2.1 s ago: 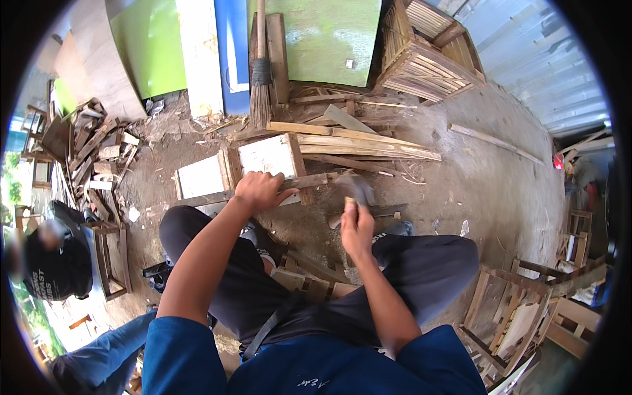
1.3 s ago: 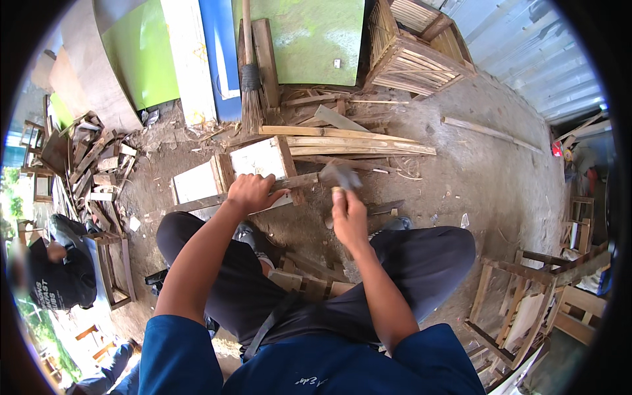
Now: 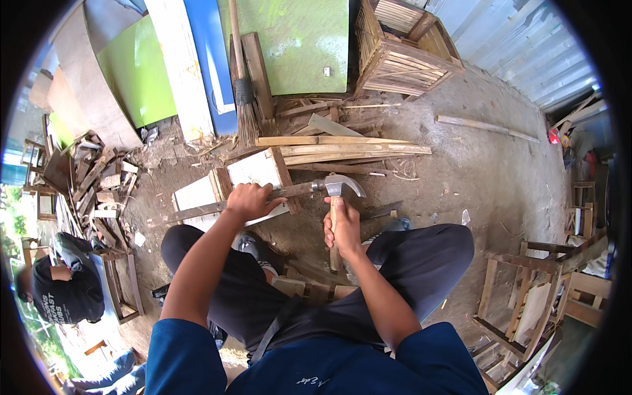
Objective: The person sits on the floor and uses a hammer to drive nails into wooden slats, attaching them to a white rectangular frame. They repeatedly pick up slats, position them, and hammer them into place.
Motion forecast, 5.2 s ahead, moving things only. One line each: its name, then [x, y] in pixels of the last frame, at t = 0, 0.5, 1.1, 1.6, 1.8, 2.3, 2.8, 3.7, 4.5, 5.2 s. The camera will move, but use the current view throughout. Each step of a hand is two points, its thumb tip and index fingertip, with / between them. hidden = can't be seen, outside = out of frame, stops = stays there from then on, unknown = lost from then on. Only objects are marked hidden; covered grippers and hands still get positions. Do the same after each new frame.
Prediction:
claw hammer with wooden handle: [337, 206] [330, 202] [362, 208] [348, 220] [332, 234] [336, 240] [354, 234] [350, 215] [343, 196] [338, 235]
weathered wooden slat: [249, 200] [249, 196] [241, 181] [256, 184] [265, 185] [281, 198] [286, 197] [268, 196] [244, 190] [257, 199]
left hand: [284, 201]/[263, 195] [283, 197]/[263, 192] [268, 184]/[255, 173] [283, 176]/[271, 188] [287, 173]/[275, 192] [302, 191]/[287, 205] [304, 191]/[289, 209] [300, 194]/[280, 201] [254, 183]/[239, 200] [264, 198]/[244, 206]
right hand: [339, 197]/[325, 200] [325, 200]/[327, 199] [363, 196]/[356, 204] [341, 216]/[339, 219] [330, 236]/[324, 232] [337, 243]/[319, 235] [357, 238]/[340, 233] [337, 217]/[337, 210] [352, 191]/[329, 181] [337, 234]/[327, 236]

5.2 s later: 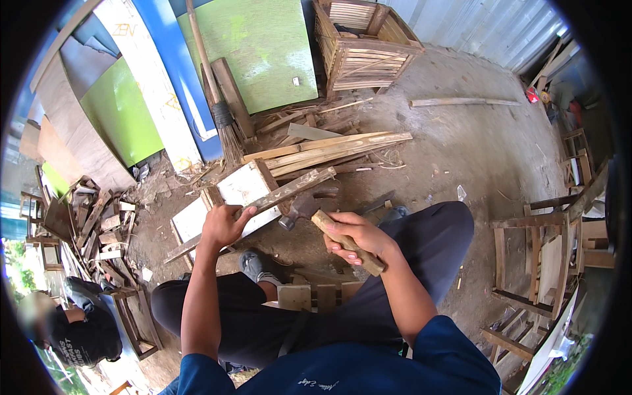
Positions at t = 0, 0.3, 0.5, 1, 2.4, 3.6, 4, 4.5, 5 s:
claw hammer with wooden handle: [329, 226] [331, 231] [335, 230] [339, 233] [332, 218] [355, 212] [364, 213] [349, 224] [349, 233]
weathered wooden slat: [249, 210] [248, 213] [246, 213] [246, 216] [252, 198] [250, 195] [258, 195] [278, 176] [315, 193]
left hand: [255, 207]/[239, 220] [257, 212]/[238, 220] [255, 212]/[237, 218] [255, 216]/[236, 220] [254, 192]/[240, 216] [272, 197]/[264, 184] [271, 198]/[265, 183] [294, 179]/[276, 162] [331, 206]/[328, 187]
right hand: [328, 225]/[319, 230] [334, 231]/[320, 234] [338, 231]/[327, 237] [342, 234]/[325, 235] [326, 227]/[318, 218] [339, 220]/[332, 209] [346, 221]/[340, 215] [334, 236]/[332, 236] [336, 245]/[334, 246]

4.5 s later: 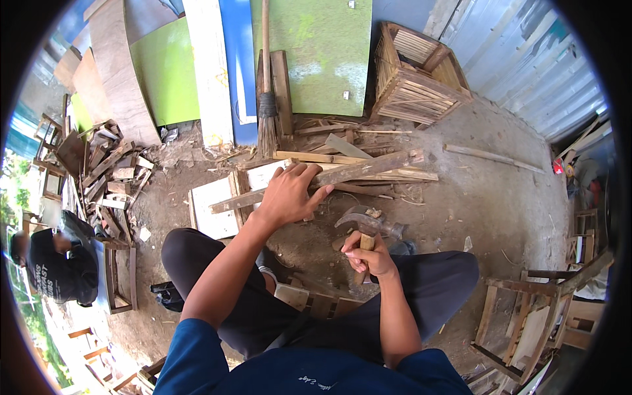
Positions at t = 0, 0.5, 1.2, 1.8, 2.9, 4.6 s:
claw hammer with wooden handle: [366, 245] [364, 253] [372, 234] [365, 240] [364, 233] [395, 252]
weathered wooden slat: [314, 181] [347, 208] [230, 122] [239, 193] [259, 193] [321, 206]
left hand: [329, 189]/[316, 168] [359, 224]/[360, 205] [195, 88]/[210, 87] [215, 183]/[218, 186] [265, 197]/[265, 181] [315, 232]/[312, 200]
right hand: [349, 252]/[348, 251] [349, 261]/[347, 261] [358, 234]/[351, 227] [351, 241]/[346, 232] [350, 238]/[348, 229] [409, 273]/[389, 228]

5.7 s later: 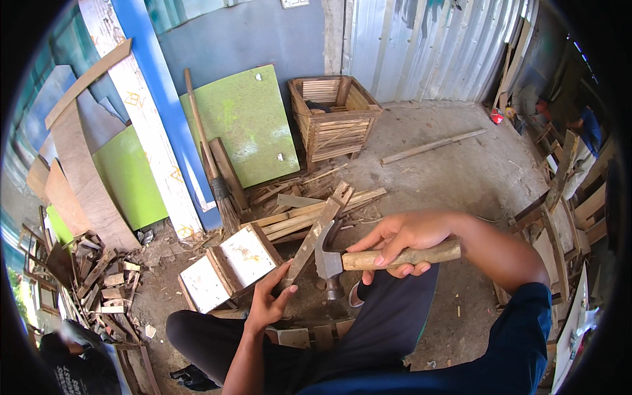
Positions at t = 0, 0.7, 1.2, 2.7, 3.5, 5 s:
claw hammer with wooden handle: [367, 260] [364, 251] [357, 255] [371, 267] [351, 251] [319, 251]
weathered wooden slat: [301, 257] [302, 256] [306, 259] [317, 278] [276, 258] [301, 229]
left hand: [296, 287]/[290, 262] [300, 281]/[293, 259] [299, 280]/[293, 256] [294, 290]/[295, 310] [273, 268]/[289, 292] [302, 233]/[296, 235]
right hand: [381, 267]/[349, 257] [371, 259]/[352, 238] [365, 262]/[347, 242] [377, 282]/[361, 256] [353, 266]/[343, 236] [320, 259]/[315, 236]

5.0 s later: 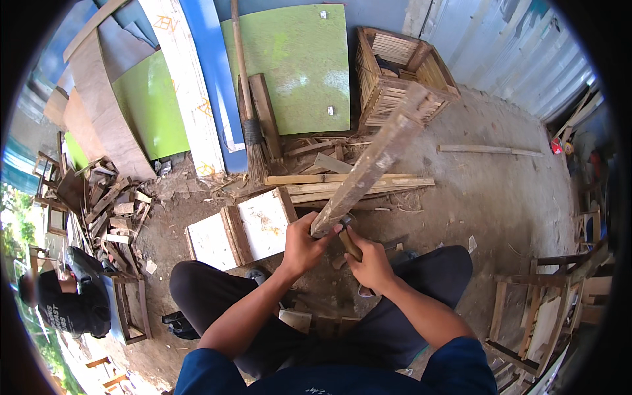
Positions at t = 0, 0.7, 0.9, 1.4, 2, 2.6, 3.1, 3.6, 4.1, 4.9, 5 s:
claw hammer with wooden handle: [349, 244] [367, 245] [372, 241] [380, 234] [407, 200] [393, 192] [366, 204] [421, 206] [416, 247] [370, 245] [369, 244]
weathered wooden slat: [336, 209] [302, 213] [315, 212] [319, 207] [291, 147] [304, 196] stops
white-panelled wooden frame: [237, 234] [237, 234] [237, 234] [237, 234] [237, 234] [237, 234] [238, 232] [233, 251] stops
left hand: [337, 224]/[329, 222] [324, 211]/[323, 213] [335, 214]/[333, 216] [320, 192]/[320, 189] [284, 157]/[287, 140] [257, 209]/[242, 189] [243, 235]/[227, 228] [232, 254]/[222, 243] [231, 264]/[221, 252] [237, 256]/[222, 253] [220, 227]/[215, 247]
right hand: [348, 254]/[350, 225] [361, 242]/[360, 241] [366, 236]/[365, 236] [375, 227]/[374, 227] [408, 189]/[404, 192] [391, 179]/[391, 183] [362, 188]/[364, 190] [423, 194]/[420, 198] [413, 232]/[411, 236] [364, 240]/[366, 244] [364, 239]/[365, 243]

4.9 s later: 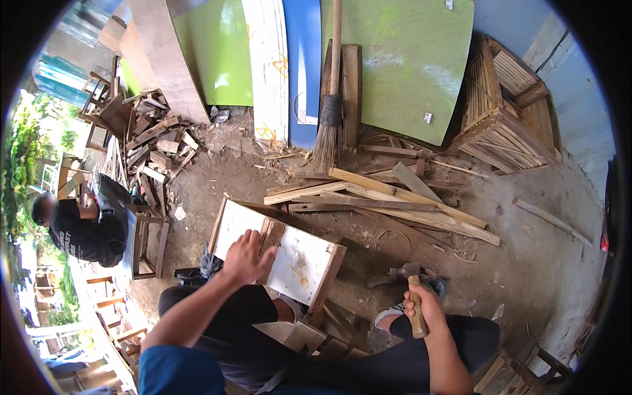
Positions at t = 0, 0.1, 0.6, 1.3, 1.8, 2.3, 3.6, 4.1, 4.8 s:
claw hammer with wooden handle: [415, 293] [415, 293] [420, 298] [415, 301] [416, 304] [412, 301] [411, 305] [412, 311] [451, 332]
dark brown wooden slat: hidden hidden hidden hidden hidden hidden [355, 216] [355, 198] [340, 230]
left hand: [272, 250]/[257, 239] [263, 214]/[251, 229] [294, 203]/[294, 185] [293, 207]/[293, 186] [297, 205]/[295, 186] [295, 201]/[288, 190] [309, 230]/[306, 220] [315, 211]/[316, 199] [237, 252]/[236, 244]
right hand: [412, 286]/[411, 289] [412, 287]/[411, 289] [420, 296]/[418, 295] [415, 301]/[412, 298] [416, 304]/[412, 302] [412, 304]/[408, 302] [411, 307]/[408, 301] [410, 313]/[407, 312] [457, 326]/[450, 316]

